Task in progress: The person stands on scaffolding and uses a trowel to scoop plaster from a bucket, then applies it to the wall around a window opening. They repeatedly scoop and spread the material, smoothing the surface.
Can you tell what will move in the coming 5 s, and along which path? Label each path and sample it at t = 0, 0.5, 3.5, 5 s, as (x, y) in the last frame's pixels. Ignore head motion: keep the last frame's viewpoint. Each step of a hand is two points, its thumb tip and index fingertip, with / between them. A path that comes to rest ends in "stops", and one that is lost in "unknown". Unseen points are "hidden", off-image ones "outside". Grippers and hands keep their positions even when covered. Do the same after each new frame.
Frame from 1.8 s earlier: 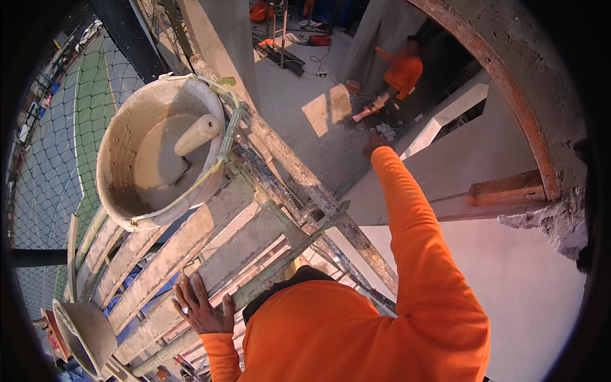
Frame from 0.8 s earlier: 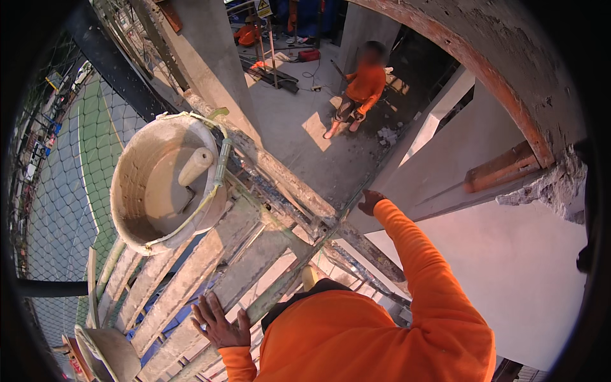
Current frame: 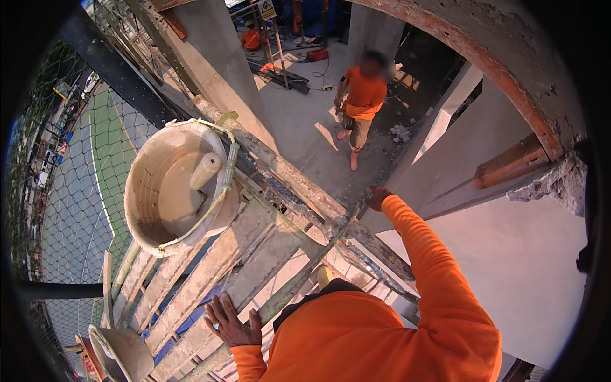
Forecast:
long wooden straightedge: (340, 94) (340, 94) (367, 56) (422, 121)
right hand: (364, 202)/(370, 187) (364, 196)/(371, 182) (311, 172)/(330, 139) (528, 289)/(527, 258)

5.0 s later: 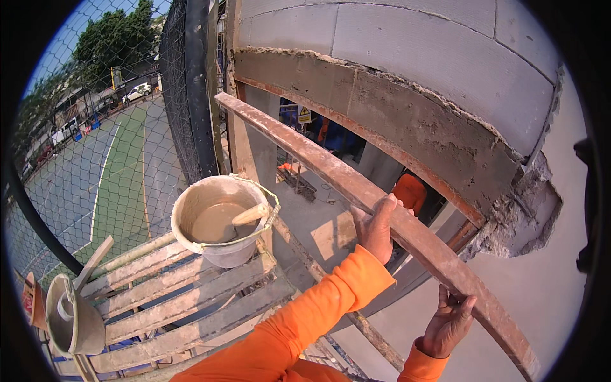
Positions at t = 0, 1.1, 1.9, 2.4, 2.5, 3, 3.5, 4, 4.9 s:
long wooden straightedge: (382, 205) (411, 105) (431, 78) (460, 92) (447, 79) (415, 60) (417, 63) (412, 106) (378, 316)
left hand: (390, 191)/(382, 188) (324, 47)/(322, 50) (314, 25)/(313, 31) (305, 24)/(307, 29) (306, 24)/(307, 30) (313, 22)/(314, 30) (311, 25)/(311, 31) (342, 43)/(339, 50) (480, 185)/(483, 178)
right hand: (468, 308)/(464, 291) (544, 256)/(554, 242) (555, 207)/(563, 184) (557, 197)/(566, 176) (563, 194)/(570, 172) (564, 200)/(570, 175) (566, 200)/(573, 176) (527, 298)/(534, 282) outside

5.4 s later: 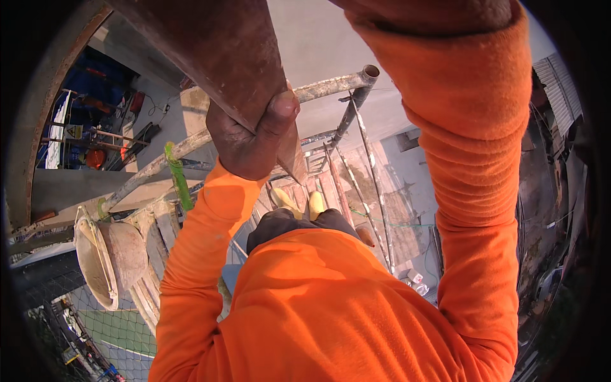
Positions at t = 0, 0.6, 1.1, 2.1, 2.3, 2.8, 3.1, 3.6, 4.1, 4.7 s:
long wooden straightedge: (250, 86) (335, 119) (345, 111) (299, 112) (295, 111) (293, 58) (281, 32) (291, 61) (278, 75) (286, 82)
left hand: (292, 108)/(263, 56) (259, 181)/(242, 143) (239, 232)/(221, 202) (239, 229)/(227, 205) (243, 194)/(227, 162) (302, 77)/(272, 51) (296, 70)/(267, 49) (274, 120)/(242, 90) (207, 252)/(182, 236) (227, 268)/(200, 254)
right hand: (227, 68)/outside (315, 78)/(347, 60) (321, 110)/(345, 103) (288, 142)/(289, 125) (289, 149)/(286, 133) (294, 135)/(295, 102) (290, 127)/(306, 102) (288, 128)/(310, 97) (287, 82)/(308, 50) (275, 61)/(290, 36)

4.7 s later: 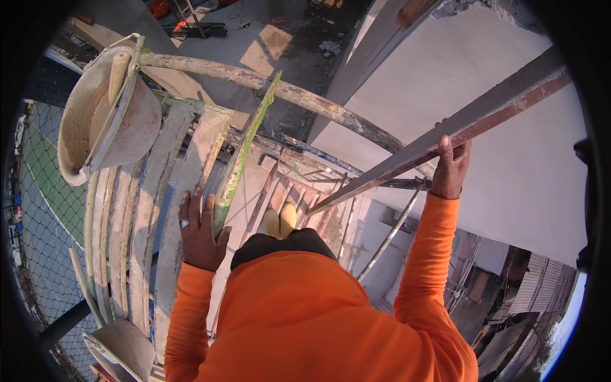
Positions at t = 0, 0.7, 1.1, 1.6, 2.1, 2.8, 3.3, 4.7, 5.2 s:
long wooden straightedge: (425, 148) (386, 194) stops
wooden-handled trowel: (116, 86) (116, 86) (116, 86) (116, 86) (116, 86) (123, 90) (95, 97) (84, 76) (73, 78)
left hand: (226, 228)/(213, 197) (236, 220)/(218, 190) (219, 277)/(197, 252) (213, 274)/(196, 250) (212, 271)/(202, 248) (212, 273)/(200, 253) (216, 273)/(200, 254) (220, 269)/(199, 253) (216, 272)/(195, 258)
right hand: (442, 134)/(456, 124) (237, 202)/(223, 185) (228, 259)/(218, 249) (264, 270)/(259, 257) (263, 247)/(260, 232) (131, 82)/(123, 76) (97, 88)/(104, 77) (85, 72)/(90, 60) (91, 62)/(94, 53)

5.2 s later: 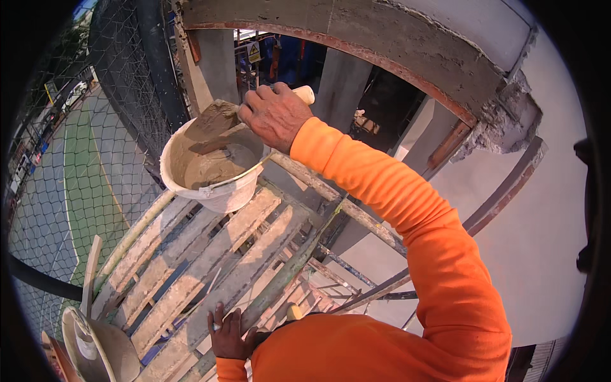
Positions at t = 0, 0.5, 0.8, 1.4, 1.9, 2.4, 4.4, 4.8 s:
long wooden straightedge: (406, 277) (406, 277) (406, 277) (406, 277) (471, 235) (473, 234) (315, 252) (259, 257)
wooden-handled trowel: (231, 116) (561, 182) (532, 211) (504, 227) (533, 198) (533, 197) (337, 303) (291, 303)
left hand: (252, 329)/(239, 311) (252, 318)/(239, 299) (267, 316)/(261, 296) (437, 261)/(439, 223) (438, 251)/(445, 228) (439, 251)/(444, 228) (324, 273)/(349, 236) (268, 268)/(282, 230)
right hand: (253, 119)/(257, 114) (551, 201)/(556, 205) (522, 238)/(529, 240) (515, 237)/(525, 237) (541, 212)/(549, 219) (545, 210)/(551, 215) (307, 334)/(323, 329) (282, 340)/(294, 331)

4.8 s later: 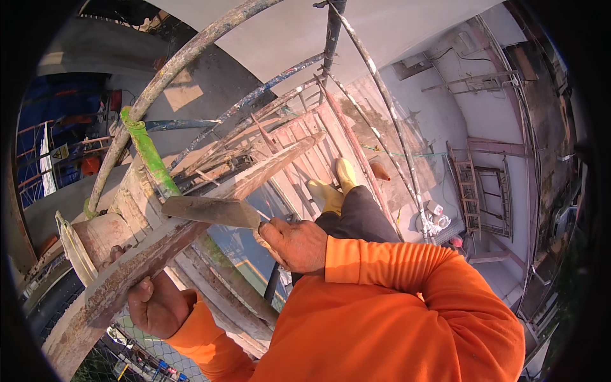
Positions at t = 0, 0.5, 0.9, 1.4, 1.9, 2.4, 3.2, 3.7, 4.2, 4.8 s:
long wooden straightedge: (172, 239) (199, 235) (160, 287) (158, 293) (211, 262) (222, 243) (183, 277) (122, 314) (71, 315) (56, 295)
wooden-handled trowel: (234, 216) (274, 196) (285, 187) (304, 174) (317, 168) (312, 163) (308, 174) (252, 202) (142, 260) (151, 293)
left hand: (139, 288)/(110, 256) (150, 317)/(119, 285) (134, 354)/(110, 306) (139, 356)/(113, 305) (141, 356)/(145, 300) (134, 352)/(143, 314) outside/(81, 335) outside/(54, 315) (85, 367)/(52, 266) (70, 341)/(42, 263)
right hand: (279, 243)/(273, 225) (307, 220)/(300, 205) (313, 228)/(308, 207) (320, 213)/(317, 194) (344, 197)/(334, 181) (336, 193)/(325, 180) (341, 198)/(333, 185) (308, 242)/(281, 213) (249, 303)/(211, 272) (240, 338)/(213, 303)

